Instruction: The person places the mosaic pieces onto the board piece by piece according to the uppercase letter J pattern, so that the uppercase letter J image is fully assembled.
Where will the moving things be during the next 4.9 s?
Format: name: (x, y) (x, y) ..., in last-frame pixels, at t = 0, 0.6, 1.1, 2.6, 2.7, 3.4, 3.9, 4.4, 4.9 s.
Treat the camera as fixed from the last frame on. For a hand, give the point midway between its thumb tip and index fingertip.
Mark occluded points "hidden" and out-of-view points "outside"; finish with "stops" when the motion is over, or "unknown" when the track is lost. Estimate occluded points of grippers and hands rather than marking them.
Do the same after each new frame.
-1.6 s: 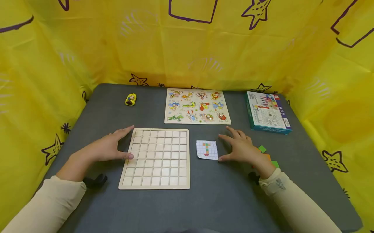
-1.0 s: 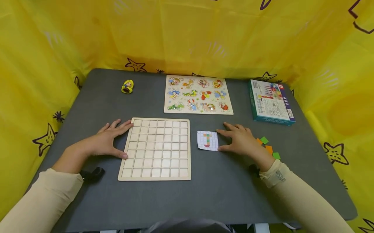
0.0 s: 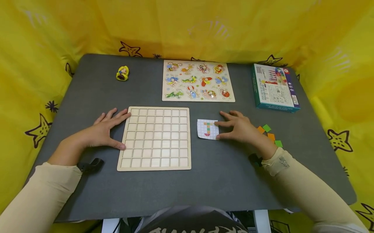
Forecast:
wooden grid board: (156, 137) (156, 137) (167, 138) (191, 139) stops
letter J pattern card: (208, 129) (214, 129) (219, 130) (234, 131) stops

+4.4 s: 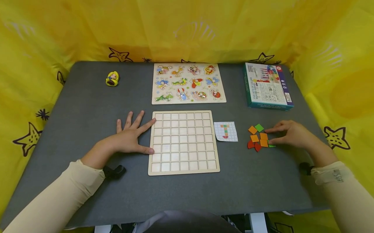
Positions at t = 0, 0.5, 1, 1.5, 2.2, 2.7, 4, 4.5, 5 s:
orange square tile: (264, 136) (264, 136) (264, 136) (263, 134) (262, 135) (252, 128) (174, 123) stops
right hand: (266, 138) (268, 137) (266, 137) (266, 138) (265, 137) (254, 132) (173, 126) (207, 117) (256, 130)

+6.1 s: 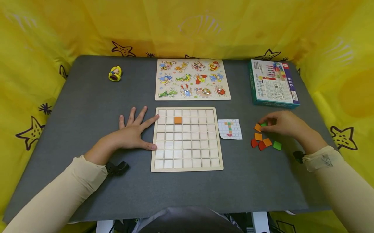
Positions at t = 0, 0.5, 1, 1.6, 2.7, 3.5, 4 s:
orange square tile: (258, 127) (259, 127) (254, 124) (198, 119) (194, 119) stops
right hand: (259, 128) (261, 129) (255, 127) (199, 121) (196, 119) (195, 119) (255, 124)

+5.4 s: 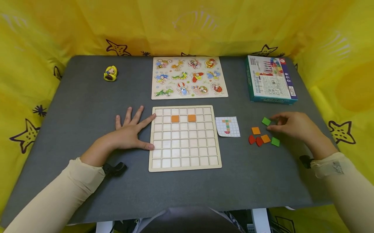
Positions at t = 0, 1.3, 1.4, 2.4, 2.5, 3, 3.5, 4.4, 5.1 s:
orange square tile: (265, 138) (265, 138) (265, 138) (265, 138) (265, 138) (265, 138) (265, 138) (263, 137) (241, 127)
green square tile: (266, 121) (242, 114) (224, 112) (183, 118) stops
right hand: (269, 124) (243, 117) (227, 115) (183, 121) (182, 121) (199, 109) (263, 126) (267, 140) (244, 130)

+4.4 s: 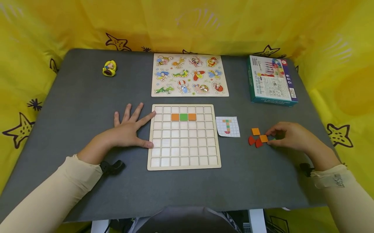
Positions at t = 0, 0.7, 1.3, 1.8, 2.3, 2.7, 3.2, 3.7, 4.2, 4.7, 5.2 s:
orange square tile: (264, 138) (242, 128) (184, 125) stops
green square tile: (274, 143) (274, 143) (274, 143) (274, 143) (274, 143) (274, 143) (274, 143) (274, 143) (272, 142) (243, 130) (185, 132)
right hand: (267, 141) (245, 130) (185, 128) (183, 128) (205, 120) (251, 125) (269, 136) (277, 144) (276, 143) (246, 134) (188, 134)

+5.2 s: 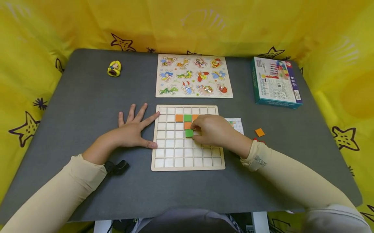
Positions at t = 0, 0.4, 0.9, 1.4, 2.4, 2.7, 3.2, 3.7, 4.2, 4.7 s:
orange square tile: (259, 132) (259, 132) (259, 132) (259, 132) (251, 129) (214, 135) (188, 142) stops
right hand: (192, 134) (190, 135) (210, 127) (262, 129) (253, 132) (217, 137) (192, 143) (190, 144) (217, 134) (265, 141)

